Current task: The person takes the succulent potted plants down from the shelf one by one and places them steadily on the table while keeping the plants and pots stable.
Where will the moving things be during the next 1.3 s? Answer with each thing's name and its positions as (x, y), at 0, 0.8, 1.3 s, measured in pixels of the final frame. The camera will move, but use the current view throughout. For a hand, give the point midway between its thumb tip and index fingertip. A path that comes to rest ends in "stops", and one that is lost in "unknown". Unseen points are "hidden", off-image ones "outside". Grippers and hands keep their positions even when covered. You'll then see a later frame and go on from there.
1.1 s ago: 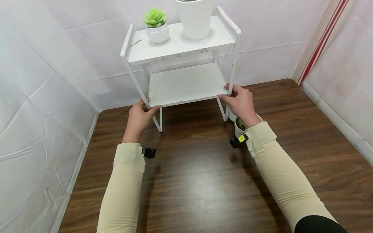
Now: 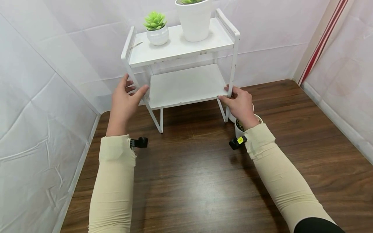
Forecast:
left hand: (141, 80) (128, 59) (128, 46)

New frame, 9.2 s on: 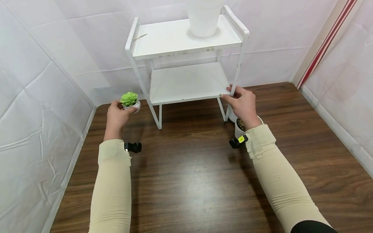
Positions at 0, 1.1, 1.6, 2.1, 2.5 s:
small green succulent in round white pot: (131, 103) (143, 119) stops
left hand: (134, 105) (145, 121) (145, 122) (144, 121) (140, 113)

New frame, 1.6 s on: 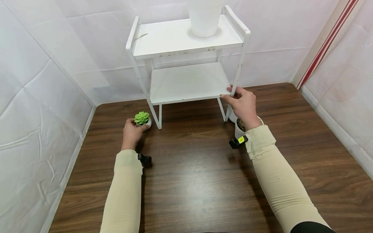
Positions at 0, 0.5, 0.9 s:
left hand: (145, 122) (144, 121) (140, 113)

